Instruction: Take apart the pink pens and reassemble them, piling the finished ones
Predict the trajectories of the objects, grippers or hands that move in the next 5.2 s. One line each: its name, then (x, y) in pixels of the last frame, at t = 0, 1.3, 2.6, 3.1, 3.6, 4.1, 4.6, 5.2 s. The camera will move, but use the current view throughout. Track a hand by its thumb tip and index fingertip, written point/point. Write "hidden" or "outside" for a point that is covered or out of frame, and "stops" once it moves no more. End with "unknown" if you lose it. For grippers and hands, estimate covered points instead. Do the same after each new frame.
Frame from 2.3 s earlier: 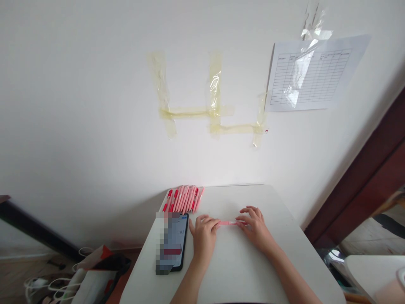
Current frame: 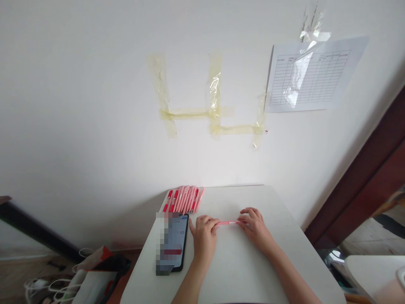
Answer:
left hand: (216, 225)/(221, 223) (217, 225)/(221, 223) (216, 225)/(221, 223) (213, 226)/(218, 221) (211, 227)/(216, 220) (215, 227)/(219, 223) (220, 228)/(222, 223) (224, 229)/(226, 229)

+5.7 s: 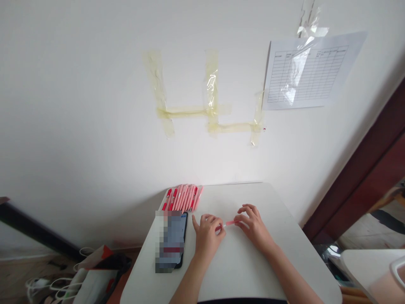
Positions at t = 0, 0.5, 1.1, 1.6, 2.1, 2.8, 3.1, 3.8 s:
pink pen barrel: (219, 227) (219, 228) (219, 228) (214, 225) (207, 217) (208, 218) hidden hidden
pink pen cap with red clip: (232, 222) (235, 218) (236, 217) (239, 213) (239, 213) (239, 214) (236, 218) (233, 221)
white pen refill: (224, 225) (225, 223) (226, 223) (220, 217) (210, 208) stops
left hand: (220, 228)/(223, 228) (219, 228)/(222, 229) (219, 228)/(222, 229) (214, 226)/(217, 226) (206, 216)/(207, 216) (208, 217)/(208, 211) (220, 224)/(223, 220) (223, 226)/(225, 225)
right hand: (239, 221)/(234, 222) (240, 217)/(236, 217) (241, 216)/(237, 215) (243, 213)/(241, 211) (243, 213)/(241, 212) (242, 214)/(240, 214) (241, 217)/(237, 217) (239, 219)/(233, 219)

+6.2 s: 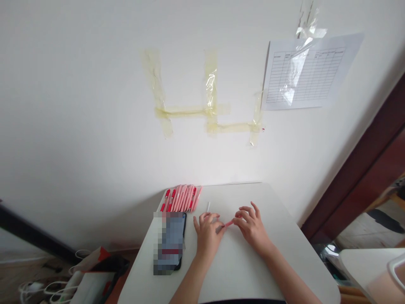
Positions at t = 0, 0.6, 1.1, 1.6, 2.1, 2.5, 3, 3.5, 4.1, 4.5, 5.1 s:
pink pen cap with red clip: (231, 223) (231, 224) (238, 216) (239, 217) (239, 218) (239, 216) (233, 217) (230, 218) stops
small pink pen tip: hidden (225, 226) (224, 227) (224, 226) (224, 224) (223, 221) (222, 222) (223, 222) (217, 219) (217, 220) (222, 219)
left hand: (224, 227)/(226, 229) (224, 227)/(226, 229) (222, 228)/(225, 230) (223, 227)/(224, 229) (224, 224)/(224, 227) (222, 221)/(222, 224) (221, 222)/(221, 223) (221, 221)/(221, 223) (216, 221)/(217, 220) (216, 224)/(217, 223) (221, 221)/(222, 222)
right hand: (238, 220)/(232, 222) (236, 222)/(231, 223) (243, 214)/(239, 215) (244, 215)/(237, 216) (245, 216)/(238, 217) (243, 217)/(236, 217) (239, 221)/(232, 221) (235, 223)/(229, 222) (236, 221)/(229, 219) (237, 221)/(231, 217) (238, 219)/(232, 216)

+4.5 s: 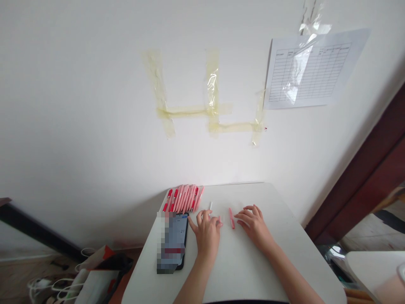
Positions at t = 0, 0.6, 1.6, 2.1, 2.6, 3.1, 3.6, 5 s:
pink pen barrel: hidden hidden hidden hidden (208, 219) (222, 226) (223, 225) (210, 219)
white pen refill: (211, 206) (211, 206) (211, 206) (211, 206) (216, 210) (230, 221) (232, 222) (226, 213)
left hand: (218, 224)/(219, 222) (224, 221)/(224, 222) (225, 223)/(225, 223) (214, 221)/(214, 220) (207, 220)/(208, 221) (222, 225)/(223, 227) (223, 224)/(224, 225) (208, 219)/(208, 220)
right hand: (239, 221)/(234, 217) (240, 219)/(235, 216) (240, 219)/(234, 216) (241, 219)/(234, 217) (242, 219)/(234, 216) (240, 220)/(231, 215) (238, 221)/(234, 221) (236, 205)/(228, 209)

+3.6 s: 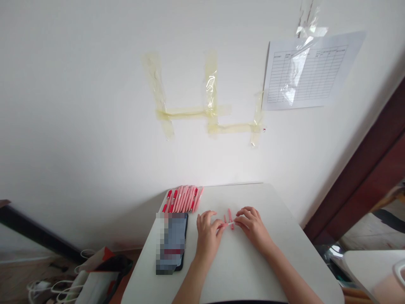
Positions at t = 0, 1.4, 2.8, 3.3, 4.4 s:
pink pen barrel: (223, 225) (210, 220) (211, 222) (217, 221) (223, 222)
white pen refill: (231, 223) (225, 213) (222, 216) stops
left hand: (222, 225)/(223, 226) (208, 220)/(208, 221) (208, 221)/(208, 221) (215, 222)/(217, 221) (221, 225)/(224, 224)
right hand: (238, 221)/(233, 222) (236, 206)/(227, 210) (221, 213)/(218, 217) (229, 222)/(225, 218) (230, 222)/(227, 222)

